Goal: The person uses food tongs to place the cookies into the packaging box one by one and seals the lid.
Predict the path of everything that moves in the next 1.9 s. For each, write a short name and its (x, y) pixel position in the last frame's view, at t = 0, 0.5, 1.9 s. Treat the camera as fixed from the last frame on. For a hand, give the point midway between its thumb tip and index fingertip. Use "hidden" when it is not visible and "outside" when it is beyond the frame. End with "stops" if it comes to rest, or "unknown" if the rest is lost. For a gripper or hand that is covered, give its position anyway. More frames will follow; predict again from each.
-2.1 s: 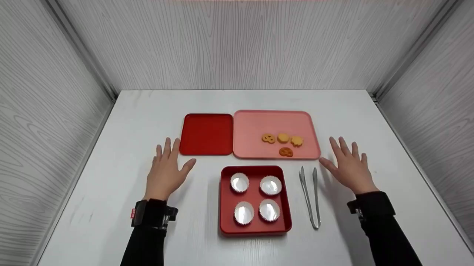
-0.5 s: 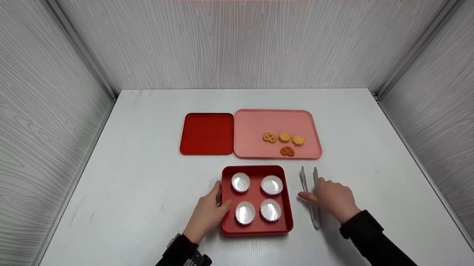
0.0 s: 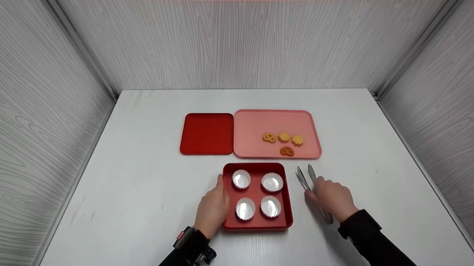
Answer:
metal food tongs: (315, 192) (320, 177) (315, 151)
right hand: (310, 189) (318, 177) (311, 149)

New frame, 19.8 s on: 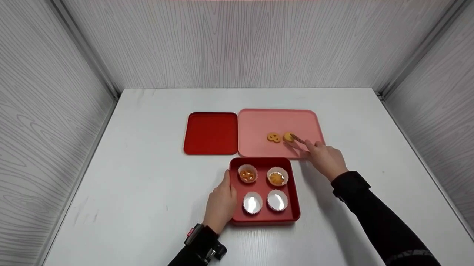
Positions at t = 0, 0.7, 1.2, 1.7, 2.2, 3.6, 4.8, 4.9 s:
metal food tongs: (307, 148) (308, 146) (311, 146) (313, 148) (314, 152) (305, 184) (301, 203) (301, 203)
round yellow cookie: (288, 137) (290, 137) (294, 134) (294, 134) (294, 136) (280, 172) (276, 199) (275, 199)
right hand: (301, 145) (304, 144) (308, 146) (307, 147) (309, 149) (301, 181) (298, 201) (297, 201)

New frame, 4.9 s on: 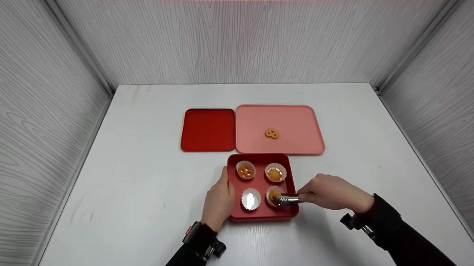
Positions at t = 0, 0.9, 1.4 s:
metal food tongs: (300, 199) (298, 192) (300, 185)
right hand: (296, 197) (296, 193) (293, 186)

